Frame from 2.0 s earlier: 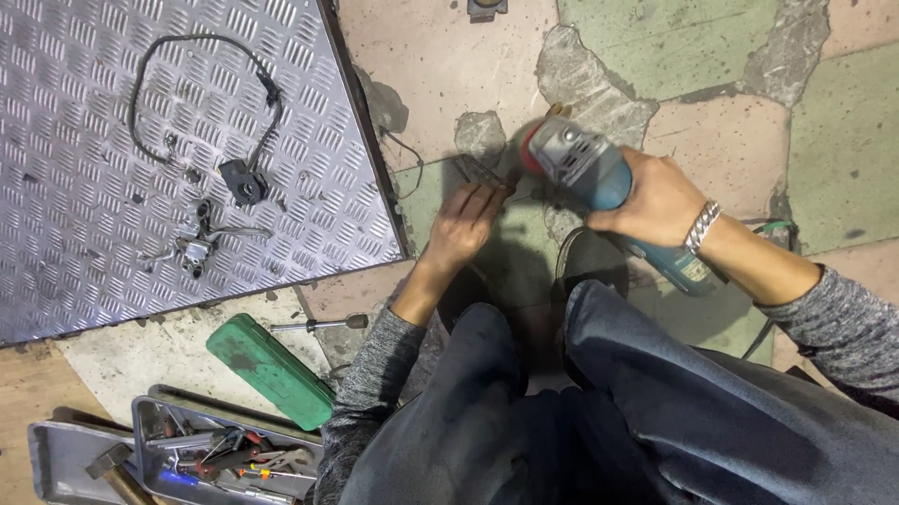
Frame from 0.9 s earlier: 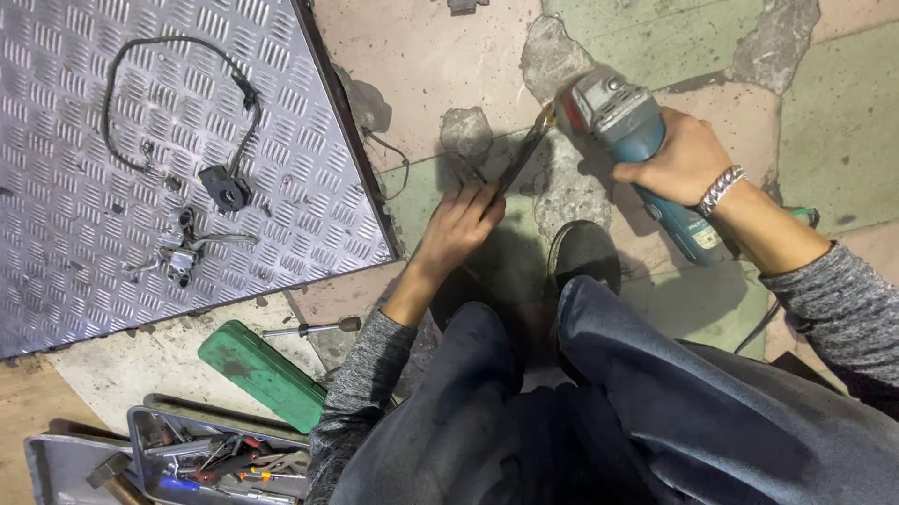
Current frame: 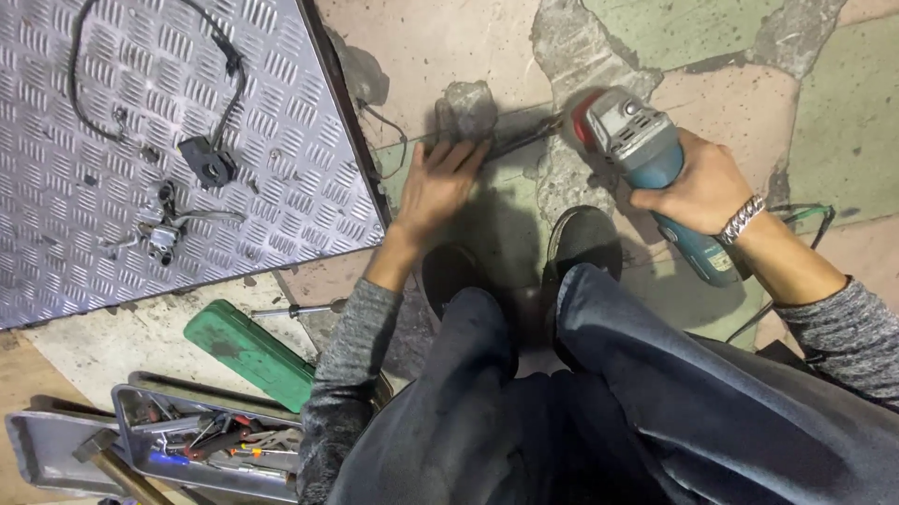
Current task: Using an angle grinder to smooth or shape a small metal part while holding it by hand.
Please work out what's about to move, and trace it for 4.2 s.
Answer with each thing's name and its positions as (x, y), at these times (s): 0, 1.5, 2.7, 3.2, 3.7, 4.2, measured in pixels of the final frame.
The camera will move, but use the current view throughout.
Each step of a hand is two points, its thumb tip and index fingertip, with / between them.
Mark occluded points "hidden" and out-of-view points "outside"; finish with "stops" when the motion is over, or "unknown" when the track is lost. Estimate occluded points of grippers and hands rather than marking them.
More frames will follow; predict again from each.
teal angle grinder: (655, 166) (658, 187) (617, 211) (612, 207) (617, 208) (605, 209)
metal kickstand with wire loop: (499, 146) (491, 140) (488, 121) (483, 124) (486, 125) (484, 110)
left hand: (473, 167)/(484, 147) (465, 168)/(476, 142) (471, 85)/(463, 72) (472, 93)/(459, 74) (476, 99)/(458, 94) (461, 86)/(462, 46)
right hand: (621, 197)/(660, 157) (647, 223)/(663, 169) (615, 249)/(619, 201) (611, 245)/(614, 198) (615, 245)/(619, 194) (604, 248)/(600, 186)

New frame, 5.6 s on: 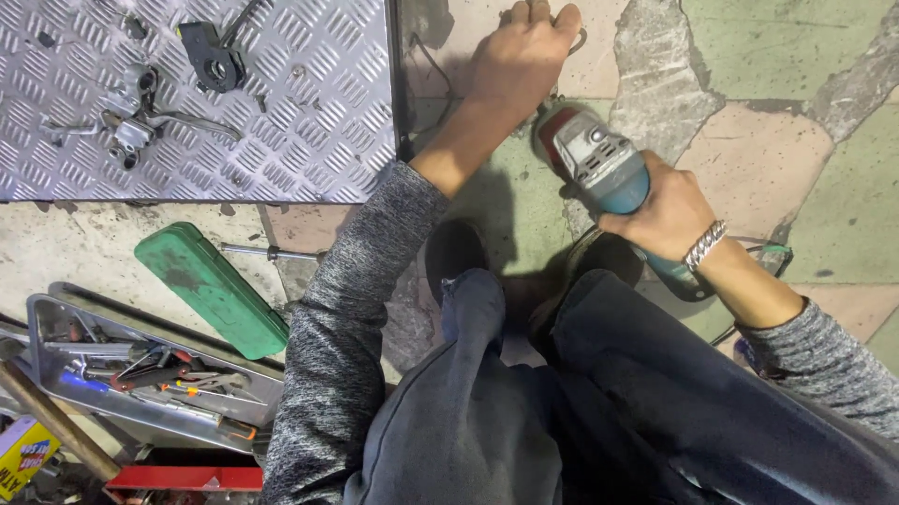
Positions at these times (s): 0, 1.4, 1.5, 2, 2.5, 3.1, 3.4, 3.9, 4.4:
teal angle grinder: (624, 188) (630, 190) (634, 185) (643, 204) (623, 207) (616, 214) (621, 213) (645, 203) (662, 198)
metal kickstand with wire loop: (542, 101) (537, 102) (538, 102) (541, 115) (539, 109) (538, 120) (540, 120) (542, 117) (546, 113)
left hand: (546, 36)/(555, 9) (539, 50)/(557, 27) (532, 52)/(553, 32) (538, 40)/(543, 22) (537, 95)/(529, 53) (523, 107)/(522, 78) (522, 108)/(524, 82) (520, 99)/(523, 89) (525, 91)/(522, 69)
right hand: (609, 222)/(625, 168) (611, 225)/(625, 165) (616, 223)/(629, 169) (628, 242)/(647, 190) (607, 242)/(627, 188) (600, 244)/(618, 199) (602, 244)/(624, 190) (625, 235)/(658, 189) (639, 233)/(671, 180)

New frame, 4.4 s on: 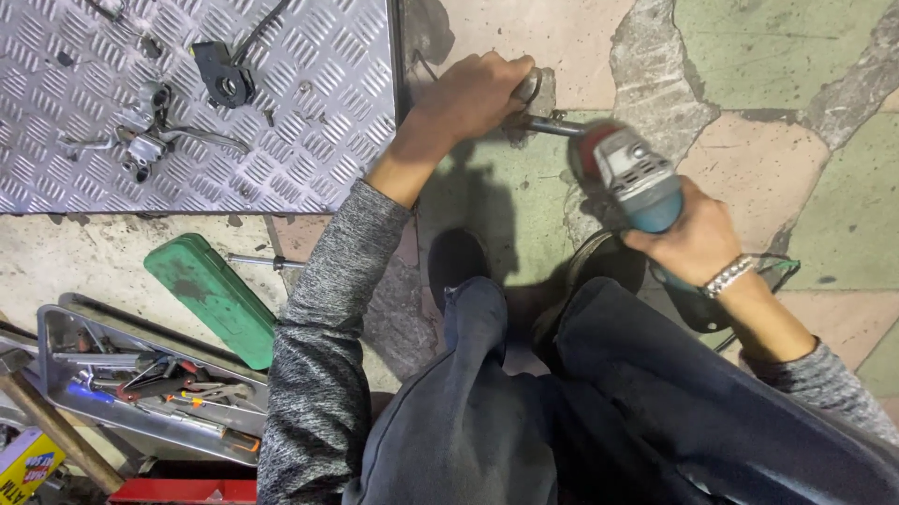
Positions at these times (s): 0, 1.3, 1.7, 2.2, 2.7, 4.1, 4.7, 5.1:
teal angle grinder: (653, 203) (653, 190) (644, 196) (674, 212) (684, 200) (651, 211) (646, 209) (652, 197)
left hand: (516, 103)/(512, 83) (485, 137)/(514, 120) (487, 135)/(518, 118) (512, 96)/(512, 79) (522, 92)/(517, 80) (505, 75)/(496, 94) (517, 68)/(505, 86) (525, 77)/(512, 90)
right hand: (632, 238)/(662, 186) (635, 224)/(666, 179) (628, 230)/(655, 185) (658, 245)/(692, 199) (657, 225)/(703, 186) (636, 239)/(675, 192) (633, 239)/(659, 188) (634, 223)/(663, 173)

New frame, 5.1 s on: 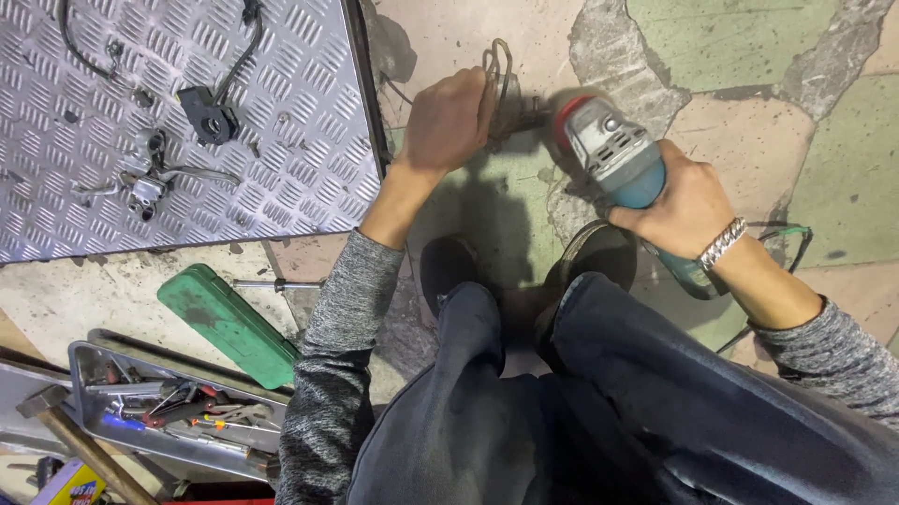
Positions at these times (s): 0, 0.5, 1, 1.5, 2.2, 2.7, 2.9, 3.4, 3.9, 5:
teal angle grinder: (636, 184) (611, 186) (585, 198) (582, 207) (632, 203) (640, 167) (635, 164) (654, 156) (624, 177) (646, 170)
left hand: (491, 83)/(482, 96) (497, 110)/(487, 105) (493, 111)/(490, 111) (491, 112)/(485, 115) (462, 160)/(469, 138) (451, 152)/(468, 120) (452, 149)/(469, 121) (448, 157)/(457, 128) (471, 149)/(485, 123) (475, 152)/(488, 137)
right hand: (621, 213)/(645, 159) (597, 217)/(614, 167) (577, 233)/(586, 183) (576, 239)/(592, 189) (602, 233)/(632, 194) (606, 195)/(646, 156) (604, 192)/(642, 154) (634, 186)/(670, 142) (599, 207)/(638, 161) (617, 199)/(656, 160)

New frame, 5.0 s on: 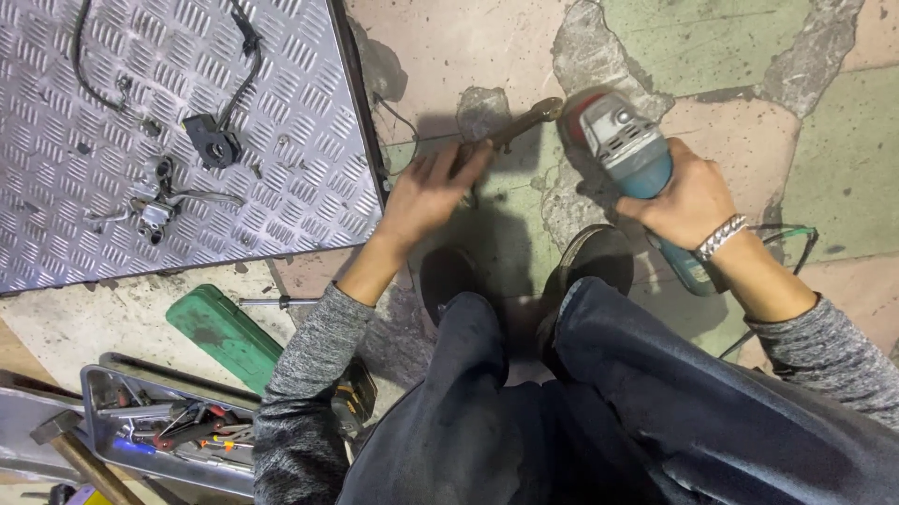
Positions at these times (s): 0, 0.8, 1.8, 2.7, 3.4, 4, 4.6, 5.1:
teal angle grinder: (643, 173) (637, 176) (634, 176) (639, 169) (632, 179) (632, 175) (632, 185) (623, 173)
metal kickstand with wire loop: (506, 133) (493, 135) (495, 137) (506, 148) (516, 167) (514, 162) (493, 146) (492, 146)
left hand: (470, 161)/(481, 146) (458, 163)/(458, 137) (461, 166)/(471, 143) (464, 173)/(489, 159) (492, 207)/(504, 201) (498, 205)/(492, 201) (470, 201)/(477, 184) (463, 196)/(466, 187)
right hand: (615, 202)/(654, 162) (605, 203)/(632, 172) (599, 205)/(618, 178) (603, 198)/(641, 166) (598, 205)/(634, 166) (604, 203)/(641, 165) (607, 211)/(636, 174) (598, 200)/(615, 173)

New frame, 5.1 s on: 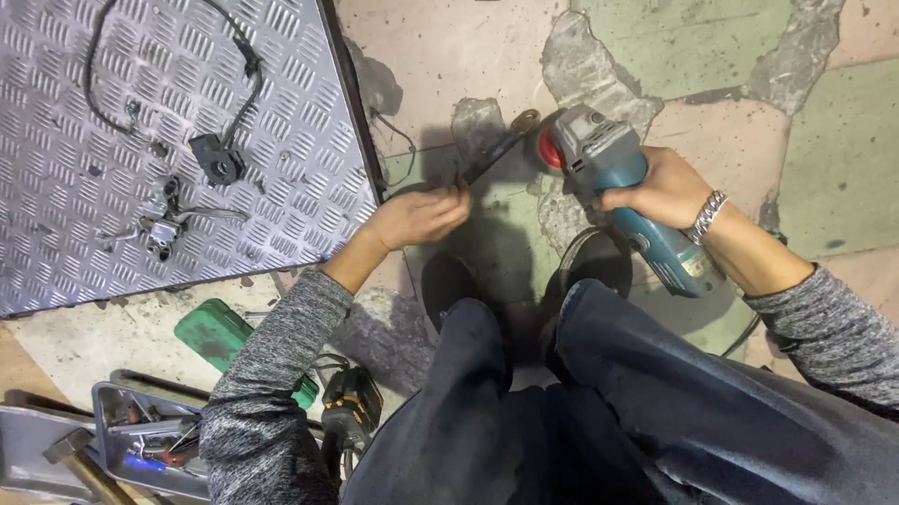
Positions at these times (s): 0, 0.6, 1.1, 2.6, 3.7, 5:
teal angle grinder: (622, 178) (628, 168) (628, 158) (610, 223) (555, 237) (672, 211)
metal kickstand with wire loop: (489, 157) (492, 157) (489, 169) (495, 160) (517, 166) (519, 158)
left hand: (461, 208)/(465, 198) (461, 205)/(468, 199) (465, 211)/(468, 202) (456, 162)/(446, 162) (491, 187)/(483, 191) (469, 199)/(482, 165)
right hand: (597, 207)/(615, 178) (596, 190)/(616, 164) (593, 181)/(617, 153) (585, 254)/(607, 211) (546, 267)/(570, 222) (657, 247)/(672, 193)

